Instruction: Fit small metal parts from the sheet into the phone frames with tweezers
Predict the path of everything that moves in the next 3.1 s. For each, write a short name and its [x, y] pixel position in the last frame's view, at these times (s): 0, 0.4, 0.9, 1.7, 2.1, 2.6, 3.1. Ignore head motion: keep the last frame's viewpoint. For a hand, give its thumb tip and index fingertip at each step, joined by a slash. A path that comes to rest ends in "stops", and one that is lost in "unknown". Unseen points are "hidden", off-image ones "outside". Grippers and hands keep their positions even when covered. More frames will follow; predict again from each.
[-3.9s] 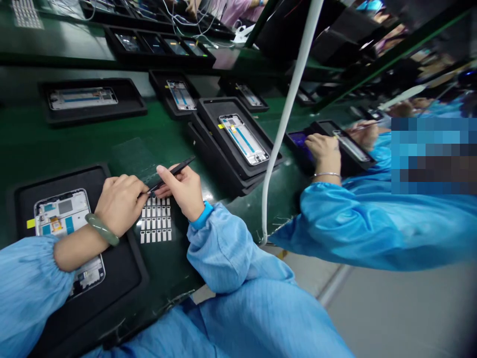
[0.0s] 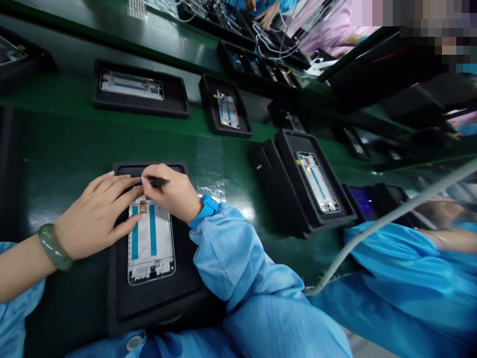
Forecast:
black tweezers: [155, 182] [163, 169] [163, 170] [162, 172] [161, 175] stops
right hand: [145, 177]/[142, 177] [146, 171]/[148, 168] [146, 172]/[147, 171] [144, 174]/[146, 172] [142, 177]/[144, 176] stops

